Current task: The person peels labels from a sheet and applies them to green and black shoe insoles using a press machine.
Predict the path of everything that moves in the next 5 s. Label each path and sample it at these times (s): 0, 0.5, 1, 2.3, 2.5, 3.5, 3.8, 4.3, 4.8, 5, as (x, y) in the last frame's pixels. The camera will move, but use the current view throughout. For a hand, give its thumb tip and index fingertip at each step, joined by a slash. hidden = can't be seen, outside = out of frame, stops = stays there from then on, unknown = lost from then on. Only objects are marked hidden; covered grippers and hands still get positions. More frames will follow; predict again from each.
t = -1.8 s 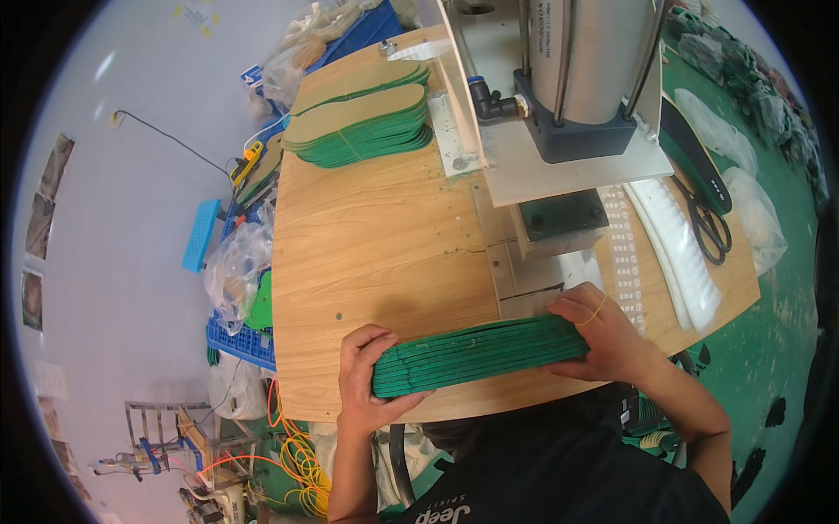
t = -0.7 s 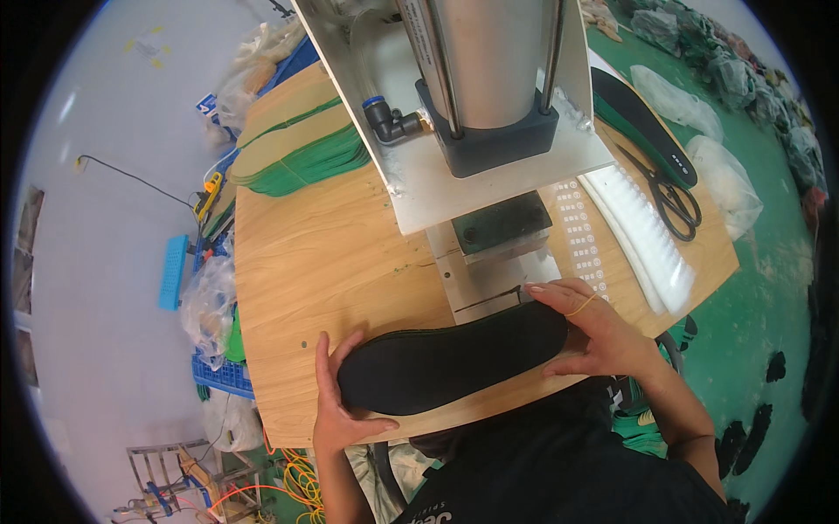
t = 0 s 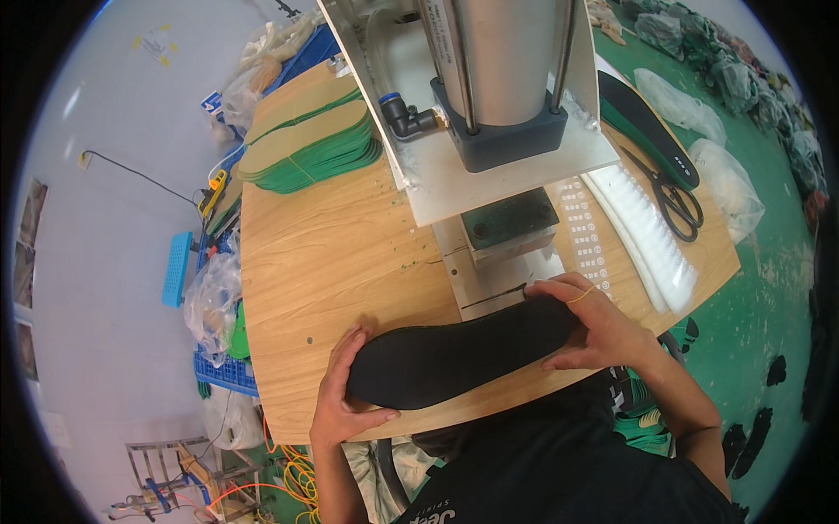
stack of black and green insoles: (459, 355) (459, 354) (452, 322) (435, 288) stops
clear strip of white labels: (583, 236) (583, 236) (583, 236) (631, 285) (688, 350) (578, 308) (587, 310) (574, 327) (576, 343) (573, 352)
black scissors: (667, 196) (667, 196) (667, 196) (667, 196) (667, 196) (682, 199) (680, 286) (629, 301) (635, 375) (630, 376)
left hand: (400, 413)/(365, 337) (396, 406)/(345, 326) (384, 377)/(332, 300) (490, 378)/(500, 351) (567, 394)/(570, 321) (540, 344)/(550, 351) (543, 353)/(557, 340) (545, 353)/(554, 352) (552, 358)/(560, 354) (553, 365)/(561, 359)
right hand: (551, 364)/(538, 287) (561, 351)/(547, 282) (547, 308)/(536, 256) (598, 187)/(597, 181) (640, 302)/(634, 294) (688, 216)/(694, 181) (671, 318)/(660, 270) (614, 359)/(608, 280) (632, 430)/(619, 358) (626, 432)/(615, 356)

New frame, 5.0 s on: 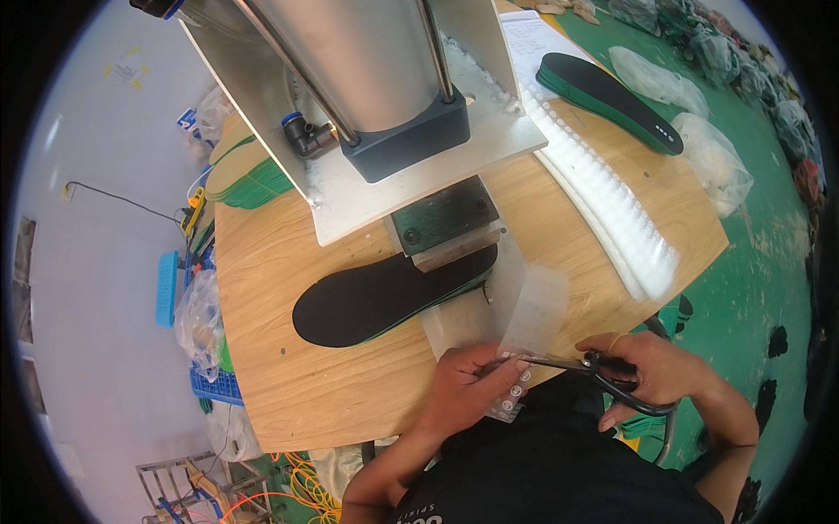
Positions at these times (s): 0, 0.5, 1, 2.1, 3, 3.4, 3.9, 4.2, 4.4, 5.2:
clear strip of white labels: (516, 362) (532, 382) hidden (485, 368) (506, 329) (500, 334) (496, 334) (499, 333) stops
black scissors: (606, 373) (611, 379) (682, 292) (616, 173) stops
left hand: (519, 365)/(529, 358) (545, 375)/(548, 371) (539, 353)/(540, 343) (460, 356)/(476, 340) (430, 314)/(394, 251) (424, 316)/(397, 245) (431, 312)/(396, 246) stops
right hand: (603, 433)/(591, 351) (603, 436)/(596, 365) (657, 322)/(668, 263) (493, 381)/(497, 377) (496, 284)/(496, 307) (487, 281)/(488, 306) (485, 286)/(484, 311) (488, 281)/(486, 302) (489, 282)/(488, 303) (492, 274)/(487, 295)

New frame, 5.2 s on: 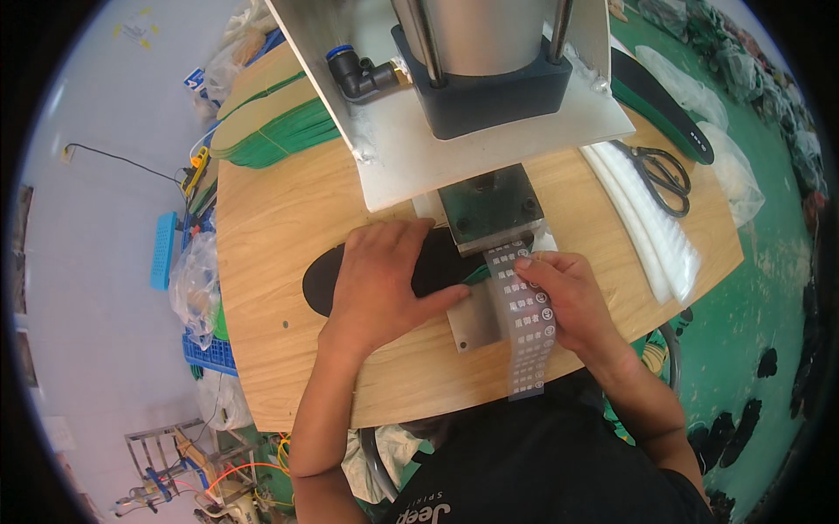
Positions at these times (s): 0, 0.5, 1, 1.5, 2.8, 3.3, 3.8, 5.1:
stack of black and green insoles: (422, 265) (418, 260) (411, 259) (412, 260) (401, 256) (407, 256) (431, 257) (411, 256)
clear strip of white labels: (527, 316) (534, 320) (524, 312) (525, 312) (527, 309) (521, 311) (557, 289) (549, 294)
left hand: (456, 288)/(424, 221) (429, 280)/(422, 259) (373, 277)/(372, 282) (379, 278)/(379, 276) (366, 261)/(373, 258) (397, 275)/(394, 265) (432, 282)/(421, 221) (436, 285)/(424, 238)
right hand: (523, 258)/(516, 279) (551, 281)/(545, 305) (529, 251)/(525, 279) (527, 253)/(524, 283) (532, 258)/(527, 283) (524, 260)/(523, 286) (572, 248)/(563, 264) (564, 248)/(555, 268)

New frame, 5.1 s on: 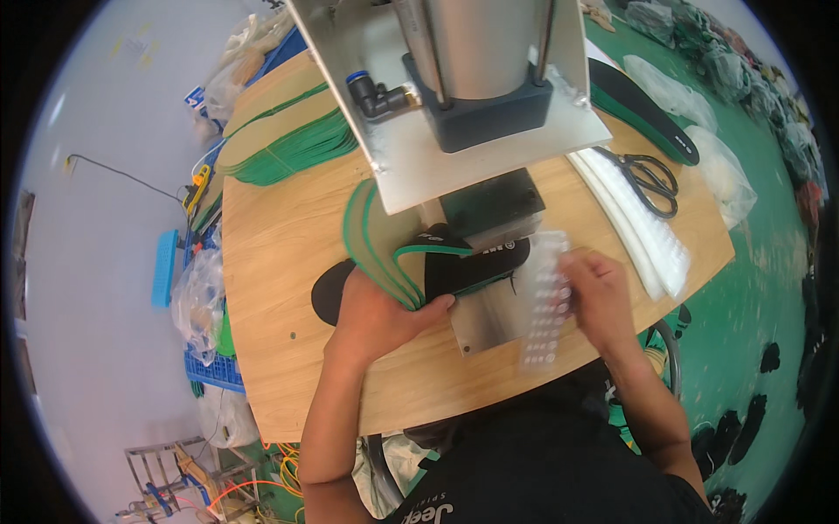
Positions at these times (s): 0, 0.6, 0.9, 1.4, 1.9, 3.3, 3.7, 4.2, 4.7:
stack of black and green insoles: (417, 267) (392, 262) (391, 261) (404, 259) (405, 264) (389, 264) (391, 262) (421, 265) (435, 265)
clear strip of white labels: (547, 299) (514, 307) (513, 306) (513, 313) (539, 285) (517, 303) (517, 302) (518, 308) (542, 292)
left hand: (441, 294)/(429, 250) (369, 278)/(375, 233) (370, 275)/(378, 235) (403, 282)/(396, 239) (422, 284)/(414, 256) (378, 281)/(377, 248) (382, 279)/(385, 240) (428, 291)/(416, 242) (439, 302)/(417, 232)
right hand: (559, 255)/(551, 275) (517, 262)/(519, 285) (518, 264)/(519, 287) (516, 265)/(518, 288) (559, 246)/(552, 270) (516, 266)/(527, 291) (514, 267)/(526, 289) (516, 265)/(526, 288) (558, 261)/(550, 275)

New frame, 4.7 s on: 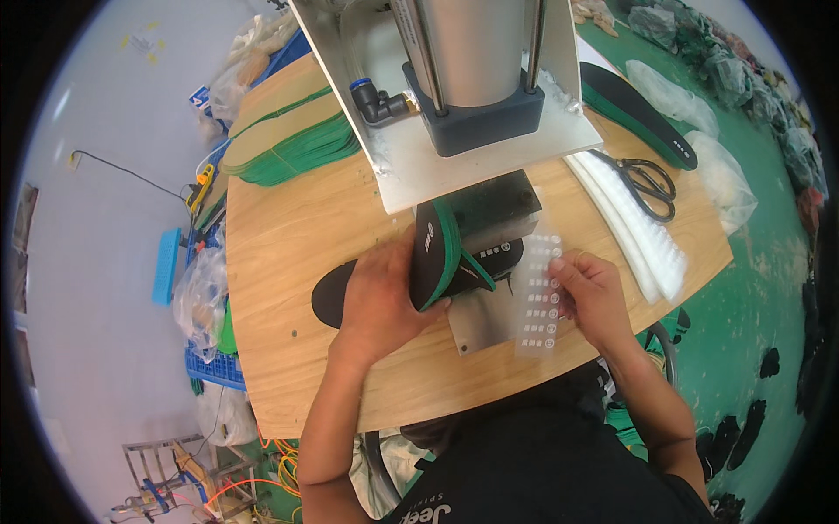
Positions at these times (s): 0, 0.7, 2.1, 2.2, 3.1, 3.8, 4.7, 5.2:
stack of black and green insoles: (434, 265) (370, 260) (418, 264) (418, 269) (371, 264) (372, 265) (431, 268) (369, 263)
clear strip of white labels: (539, 292) (509, 301) (511, 302) (513, 298) (505, 290) (505, 297) (538, 269) (501, 290)
left hand: (437, 301)/(416, 232) (362, 283)/(362, 241) (422, 295)/(408, 245) (432, 300)/(418, 249) (364, 285)/(360, 254) (368, 284)/(362, 260) (425, 300)/(408, 231) (363, 281)/(343, 251)
right hand: (555, 262)/(547, 276) (507, 269)/(515, 290) (513, 276)/(521, 296) (520, 278)/(527, 297) (511, 271)/(525, 295) (508, 274)/(523, 298) (555, 250)/(552, 274) (510, 279)/(520, 303)

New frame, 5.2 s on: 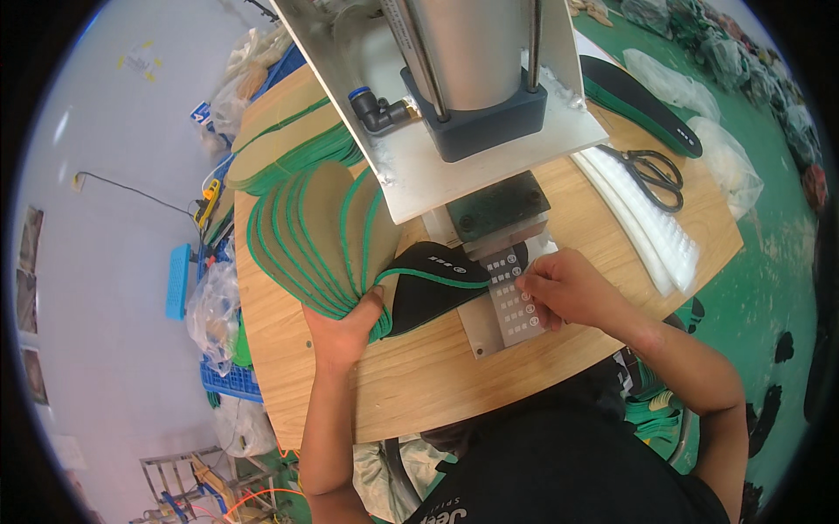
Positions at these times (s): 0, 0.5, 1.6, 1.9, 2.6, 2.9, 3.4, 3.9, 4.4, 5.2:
stack of black and green insoles: (380, 271) (381, 273) (423, 267) (434, 271) (389, 274) (378, 272) (375, 274) (373, 274) (376, 271) (414, 286)
clear strip of white labels: (514, 291) (512, 289) (540, 277) (554, 250) (516, 278) (512, 281) (509, 283) (508, 283) (510, 289) (576, 267)
left hand: (376, 290)/(354, 260) (377, 291)/(350, 260) (434, 310)/(401, 239) (440, 306)/(410, 233) (389, 295)/(378, 269) (373, 292)/(357, 269) (367, 295)/(338, 263) (369, 297)/(338, 263) (374, 293)/(352, 266) (397, 348)/(370, 256)
right hand: (522, 280)/(534, 303) (522, 273)/(537, 298) (550, 265)/(555, 286) (569, 242)/(567, 266) (525, 268)/(540, 294) (522, 272)/(538, 295) (519, 272)/(537, 295) (518, 273)/(534, 295) (522, 279)/(537, 302) (636, 178)/(645, 191)

